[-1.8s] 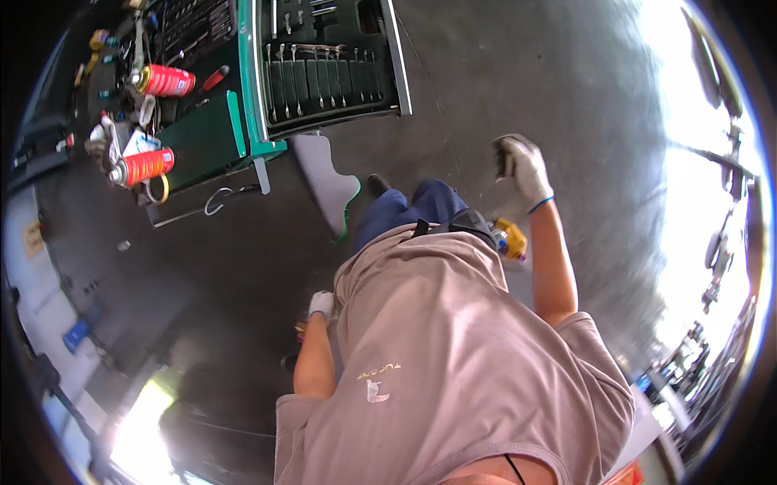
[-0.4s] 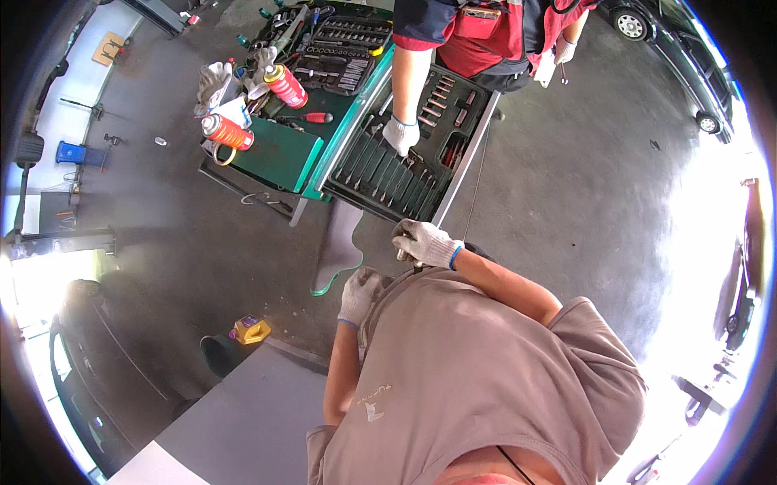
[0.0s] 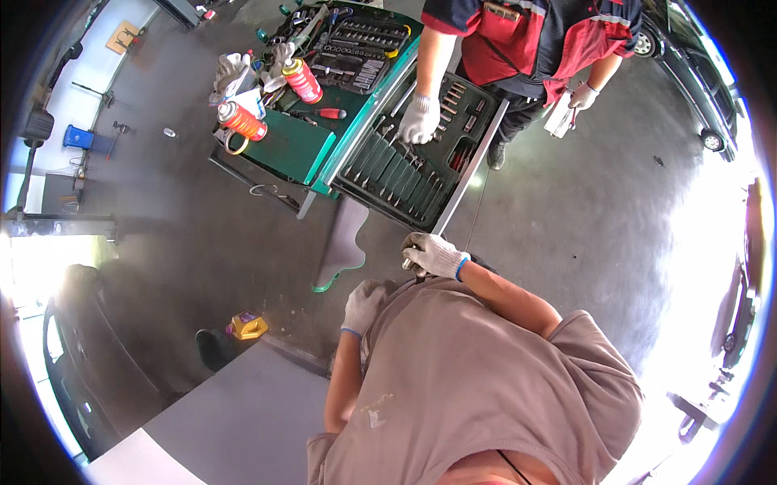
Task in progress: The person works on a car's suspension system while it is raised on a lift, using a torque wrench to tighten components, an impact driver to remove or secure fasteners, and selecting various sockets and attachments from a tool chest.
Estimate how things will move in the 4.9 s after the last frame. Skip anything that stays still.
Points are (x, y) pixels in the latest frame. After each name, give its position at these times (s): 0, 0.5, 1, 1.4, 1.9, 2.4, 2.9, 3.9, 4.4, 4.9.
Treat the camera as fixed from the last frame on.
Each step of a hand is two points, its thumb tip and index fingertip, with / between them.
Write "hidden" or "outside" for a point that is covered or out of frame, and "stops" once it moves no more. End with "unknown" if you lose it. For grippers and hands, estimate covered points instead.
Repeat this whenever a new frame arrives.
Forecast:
large deep chrome socket: (408, 261) (408, 268) (405, 272) (412, 278) (443, 243) (451, 210) (445, 212) (444, 222) (446, 191) (457, 177)
deep chrome socket: (436, 124) (436, 124) (436, 124) (436, 124) (436, 124) (436, 124) (436, 124) (436, 123) (449, 164) (461, 147)
left hand: (380, 288)/(380, 289) (385, 291)/(384, 291) (406, 288)/(396, 282) (429, 286)/(417, 279) (464, 243)/(454, 238) (471, 214)/(462, 210) (458, 210)/(453, 215) (452, 213)/(456, 228) (460, 186)/(454, 190) (470, 168)/(461, 187)
right hand: (406, 253)/(405, 254) (407, 260)/(405, 262) (405, 263)/(404, 265) (412, 270)/(413, 266) (444, 233)/(441, 238) (454, 203)/(452, 208) (437, 166)/(431, 159) (432, 123)/(440, 123) (433, 172)/(439, 186) (447, 162)/(451, 167)

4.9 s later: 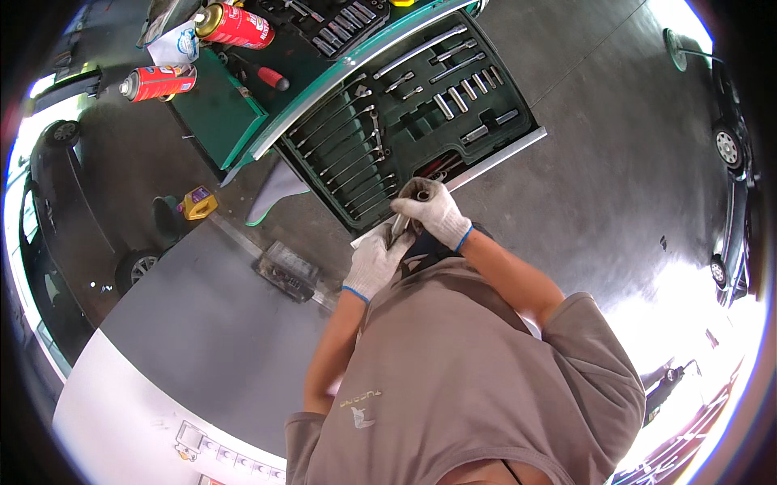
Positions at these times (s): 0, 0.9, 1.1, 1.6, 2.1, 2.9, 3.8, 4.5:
tool drawer with ratchets and sockets: hidden (366, 76) (374, 81) (390, 127) (400, 139) stops
large deep chrome socket: (398, 227) (334, 224) (319, 242) (363, 218) (354, 193) hidden (303, 121) (348, 212)
short chrome socket: hidden hidden hidden hidden (358, 75) (334, 94) (429, 175) (404, 216)
left hand: (414, 233)/(400, 231) (353, 228)/(350, 224) (338, 239)/(335, 246) (377, 220)/(375, 222) (369, 194)/(362, 192) (331, 183)/(343, 196) (323, 119)/(314, 123) (349, 175)/(363, 177)
right hand: (394, 205)/(401, 204) (360, 61)/(360, 68) (362, 75)/(367, 85) (433, 194)/(436, 184) (427, 192)/(440, 190) (337, 100)/(347, 93) (440, 176)/(433, 179) (419, 223)/(410, 218)

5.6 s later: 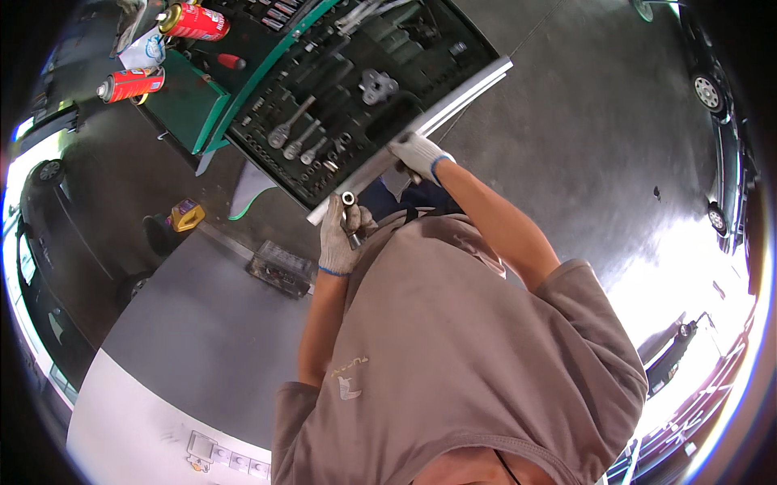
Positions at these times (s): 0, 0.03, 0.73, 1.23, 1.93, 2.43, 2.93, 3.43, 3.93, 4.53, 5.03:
large deep chrome socket: (348, 204) (354, 201) (355, 202) (356, 203) (334, 163) (317, 133) (287, 117) (349, 83) hidden hidden (338, 77)
left hand: (330, 190)/(348, 205) (334, 188)/(352, 203) (396, 236)/(388, 225) (379, 214)/(379, 209) (383, 182)/(385, 189) (359, 144)/(359, 166) (332, 132)/(337, 154) (342, 172)/(345, 190) (330, 184)/(332, 202) (314, 177)/(319, 195) (307, 174)/(316, 191)
right hand: (387, 146)/(394, 152) (382, 140)/(392, 148) (382, 239)/(387, 222) (381, 195)/(377, 188) (347, 140)/(364, 154) (333, 122)/(346, 138) (319, 108)/(327, 121) (360, 78)/(378, 76) (357, 85)/(371, 82) (360, 85)/(377, 83) (377, 76)/(377, 58)

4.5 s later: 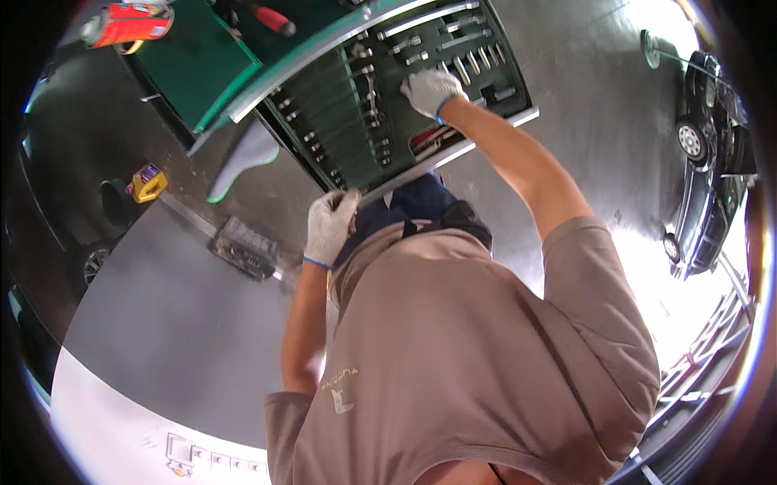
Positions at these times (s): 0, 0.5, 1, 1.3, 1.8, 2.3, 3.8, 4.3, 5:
left hand: (354, 192)/(354, 212) (342, 186)/(349, 205) (366, 182)/(367, 203) (350, 185)/(356, 205) (345, 180)/(351, 199) (301, 263)/(320, 266) unknown
right hand: (404, 89)/(419, 91) (427, 86)/(430, 66) (426, 76)/(430, 77) (431, 87)/(436, 85) (408, 86)/(423, 86) (324, 88)/(338, 98) unknown

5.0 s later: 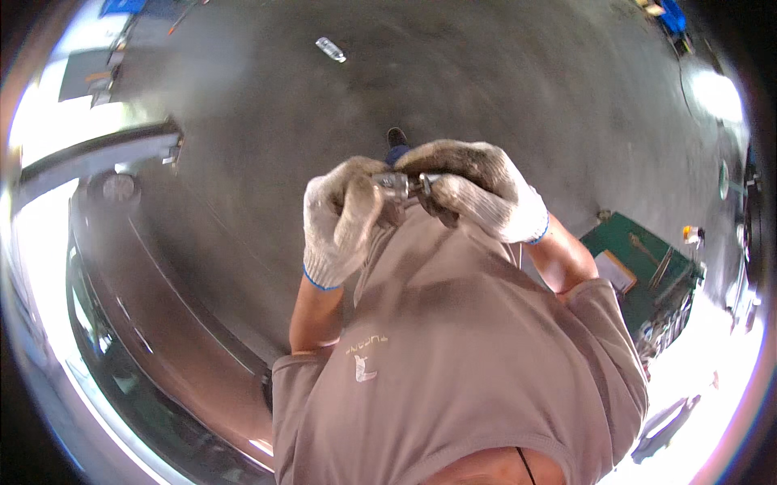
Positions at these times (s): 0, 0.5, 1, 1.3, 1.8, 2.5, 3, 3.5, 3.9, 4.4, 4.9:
cordless impact driver: hidden hidden hidden hidden hidden hidden hidden hidden outside (181, 3) outside
short chrome socket: (390, 186) outside outside outside outside hidden outside (153, 6) (187, 25) (174, 21) (118, 7)
metal socket adapter: (429, 183) outside outside outside hidden hidden outside (152, 8) (188, 23) (175, 18) (119, 4)
left hand: (372, 181)/(391, 181) outside outside outside unknown
right hand: (428, 186)/(400, 177) outside outside outside unknown

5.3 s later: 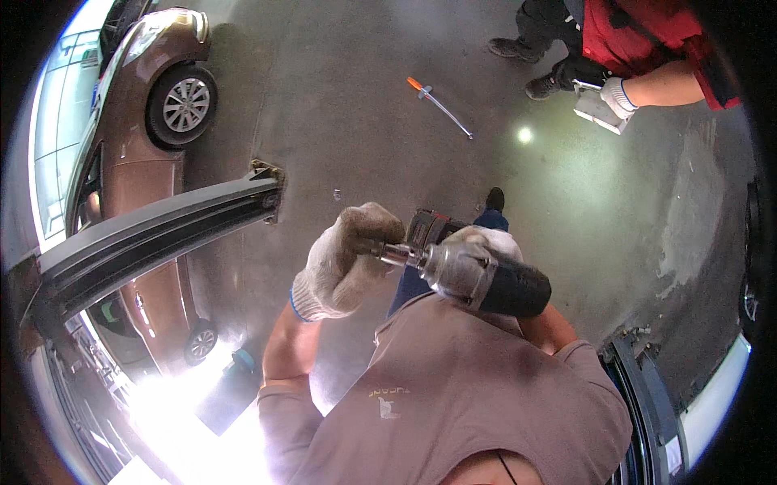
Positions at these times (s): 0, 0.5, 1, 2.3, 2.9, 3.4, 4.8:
cordless impact driver: (483, 278) (487, 330) (483, 352) (388, 218) (190, 128) outside hidden
short chrome socket: (368, 247) (316, 319) (266, 353) hidden outside hidden hidden
metal socket adapter: (398, 255) (379, 306) (370, 326) (283, 204) outside hidden hidden
left hand: (388, 258)/(391, 227) (356, 343)/(311, 279) (296, 384)/(253, 323) (216, 250)/(216, 213) unknown
right hand: (451, 272)/(447, 254) (452, 321)/(445, 292) (442, 324)/(434, 306) (419, 216)/(381, 208) (295, 197)/(201, 51) unknown

